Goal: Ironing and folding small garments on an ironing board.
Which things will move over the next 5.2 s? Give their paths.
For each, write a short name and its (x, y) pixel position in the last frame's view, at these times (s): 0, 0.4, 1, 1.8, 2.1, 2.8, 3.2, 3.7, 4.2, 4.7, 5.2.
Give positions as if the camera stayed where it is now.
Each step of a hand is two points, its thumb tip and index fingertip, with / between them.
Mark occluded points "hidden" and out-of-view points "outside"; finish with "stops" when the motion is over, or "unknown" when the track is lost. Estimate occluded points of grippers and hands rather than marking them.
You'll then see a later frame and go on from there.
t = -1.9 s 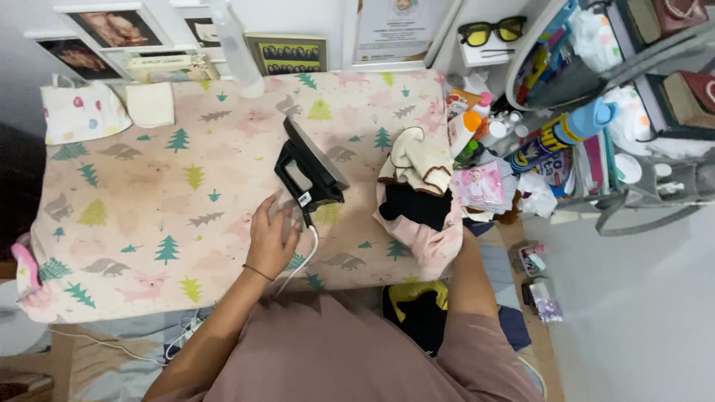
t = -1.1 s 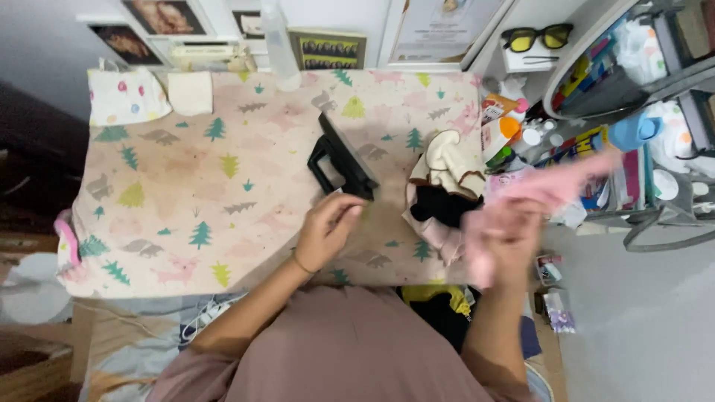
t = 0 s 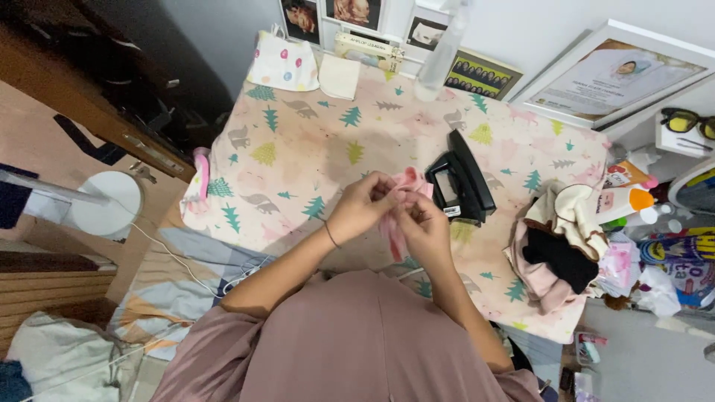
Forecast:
pink underwear: (402, 201) (379, 198) (365, 204) (382, 192) (379, 205) (368, 164) (407, 176) (412, 184) (385, 158) (365, 136) (386, 143)
left hand: (395, 195)/(388, 190) (382, 173)/(388, 162) (361, 160)/(361, 162) (342, 168)/(375, 174) (369, 194)/(392, 182) (369, 168)/(371, 143) (363, 193)/(359, 173) (397, 174)/(400, 166) (343, 133)/(354, 135) (337, 97)/(348, 88) (333, 102)/(324, 104)
right hand: (401, 208)/(401, 198) (397, 191)/(396, 183) (384, 190)/(375, 186) (421, 197)/(417, 196) (382, 180)/(369, 167) (375, 187)/(395, 155) (454, 162)/(441, 157) (443, 158)/(422, 155) (436, 159)/(443, 160) (408, 190)/(403, 183) (442, 139)/(454, 140)

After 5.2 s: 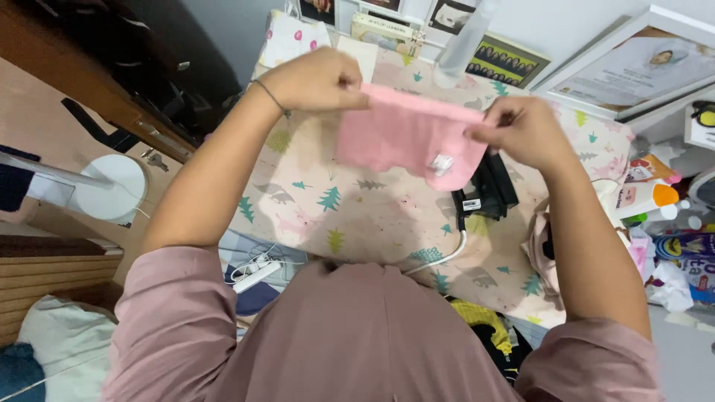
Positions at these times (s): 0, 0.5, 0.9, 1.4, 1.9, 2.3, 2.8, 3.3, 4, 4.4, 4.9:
pink underwear: (411, 136) (323, 203) (329, 180) (353, 169) (383, 143) (381, 139) (378, 151) (377, 165) (386, 140) (384, 144) (388, 150)
left hand: (357, 92)/(346, 94) (302, 176)/(299, 169) (325, 173)/(328, 160) (317, 163)/(313, 152) (358, 180)/(350, 172) (351, 175)/(341, 165) (346, 179)/(347, 161) (377, 131)/(380, 128) (388, 107)/(382, 99) (397, 97)/(400, 86) (422, 115)/(421, 105)
right hand: (469, 133)/(483, 134) (462, 206)/(458, 205) (370, 211)/(354, 185) (390, 193)/(389, 181) (412, 92)/(399, 60) (393, 183)/(401, 190) (384, 194)/(394, 188) (414, 166)/(414, 160) (429, 104)/(428, 99) (427, 121)/(432, 116) (408, 148)/(423, 148)

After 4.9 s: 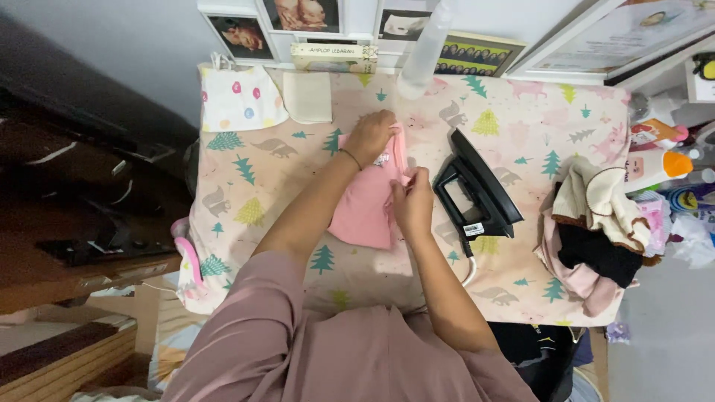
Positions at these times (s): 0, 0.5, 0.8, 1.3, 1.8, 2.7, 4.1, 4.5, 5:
pink underwear: (372, 195) (376, 188) (373, 187) (374, 189) (374, 180) (371, 191) (376, 184) stops
translucent spray bottle: (427, 51) (427, 51) (427, 51) (427, 51) (427, 51) (460, 146) (525, 341) (520, 333) (493, 180)
left hand: (397, 133)/(392, 123) (393, 157)/(393, 148) (384, 211)/(385, 184) (391, 214)/(389, 180) (361, 190)/(351, 171) (339, 195)/(323, 173) (343, 225)/(335, 219) stops
right hand: (392, 182)/(408, 177) (386, 224)/(395, 228) (378, 243)/(389, 241) (384, 245)/(390, 235) (372, 178)/(377, 165) (466, 102)/(499, 51) (479, 288)/(473, 286) (470, 277)/(462, 276) (482, 133)/(467, 128)

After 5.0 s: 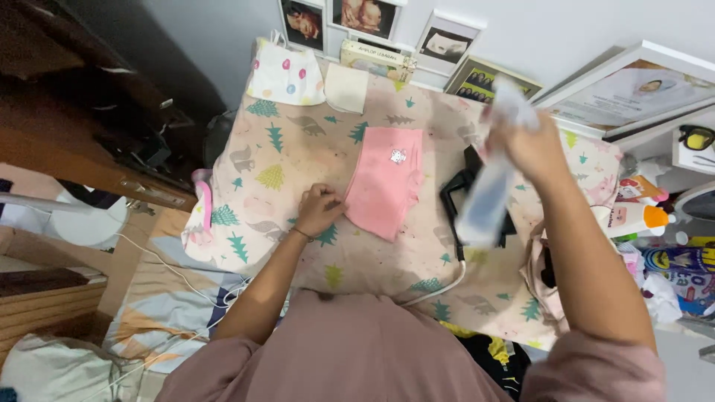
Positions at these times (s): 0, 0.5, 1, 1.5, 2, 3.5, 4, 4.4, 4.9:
black clothes iron: (474, 201) (474, 201) (470, 201) (421, 192) (381, 202) (384, 223) (391, 226) stops
translucent spray bottle: (493, 179) (457, 79) (451, 83) stops
left hand: (345, 209)/(339, 203) (345, 208)/(337, 205) (342, 208)/(335, 207) (340, 209)/(334, 205) (342, 211)/(334, 209) (330, 210)/(326, 209) stops
right hand: (491, 136)/(479, 131) (458, 57)/(475, 53) (443, 215)/(446, 205) (413, 179)/(439, 186) (369, 194)/(390, 189) (371, 228)/(390, 216) stops

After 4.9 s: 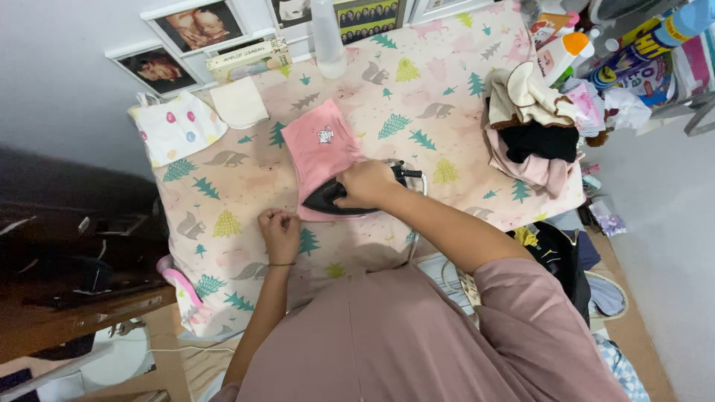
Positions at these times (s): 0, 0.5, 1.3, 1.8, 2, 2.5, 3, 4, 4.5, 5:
pink underwear: (324, 157) (321, 163) (311, 168) (308, 167) (309, 165) (304, 164) (314, 160) (316, 169) (311, 166) (310, 173)
black clothes iron: (350, 193) (345, 202) (337, 192) (351, 168) (340, 179) (348, 173) (341, 170) (353, 167) (323, 177) (316, 173)
left hand: (296, 216)/(291, 218) (294, 218)/(291, 219) (316, 226)/(312, 223) (347, 224)/(347, 217) (349, 226)/(349, 217) (309, 201)/(288, 200) (300, 204)/(285, 202) (302, 205)/(290, 209) (299, 208)/(286, 212) (297, 215)/(284, 217)
right hand: (340, 210)/(349, 191) (338, 213)/(348, 191) (329, 193)/(330, 167) (337, 174)/(348, 152) (334, 181)/(344, 157) (338, 183)/(344, 159) (327, 174)/(341, 155) (337, 168)/(352, 149) (311, 179)/(318, 156) (306, 178)/(313, 152)

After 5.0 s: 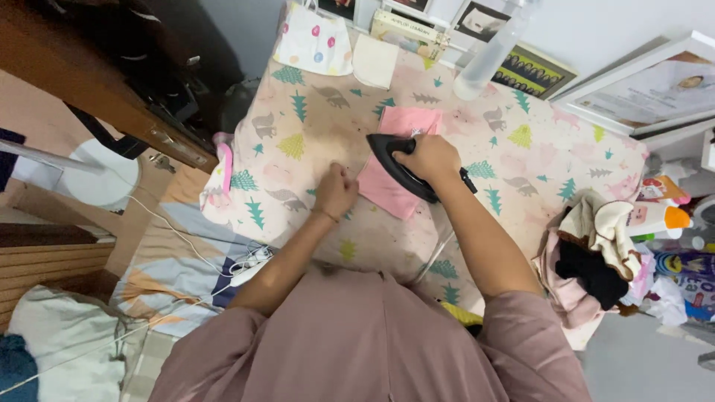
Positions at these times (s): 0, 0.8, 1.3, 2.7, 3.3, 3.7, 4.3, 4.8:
pink underwear: (399, 162) (401, 161) (402, 159) (396, 158) (400, 161) (394, 174) (391, 191) (398, 191)
black clothes iron: (408, 165) (396, 160) (410, 194) (424, 187) (491, 197) (499, 205) stops
left hand: (359, 186)/(347, 179) (399, 233)/(404, 223) (360, 189)/(355, 183) (394, 224)/(396, 217) (395, 223)/(401, 216) (374, 225)/(384, 221) (423, 193)/(430, 194) (431, 188)/(433, 178)
right hand: (395, 163)/(414, 147) (383, 153)/(405, 146) (398, 190)/(416, 180) (413, 178)/(431, 162) (476, 179)/(505, 177) (396, 236)/(391, 226) (421, 213)/(422, 206) (431, 216)/(432, 215)

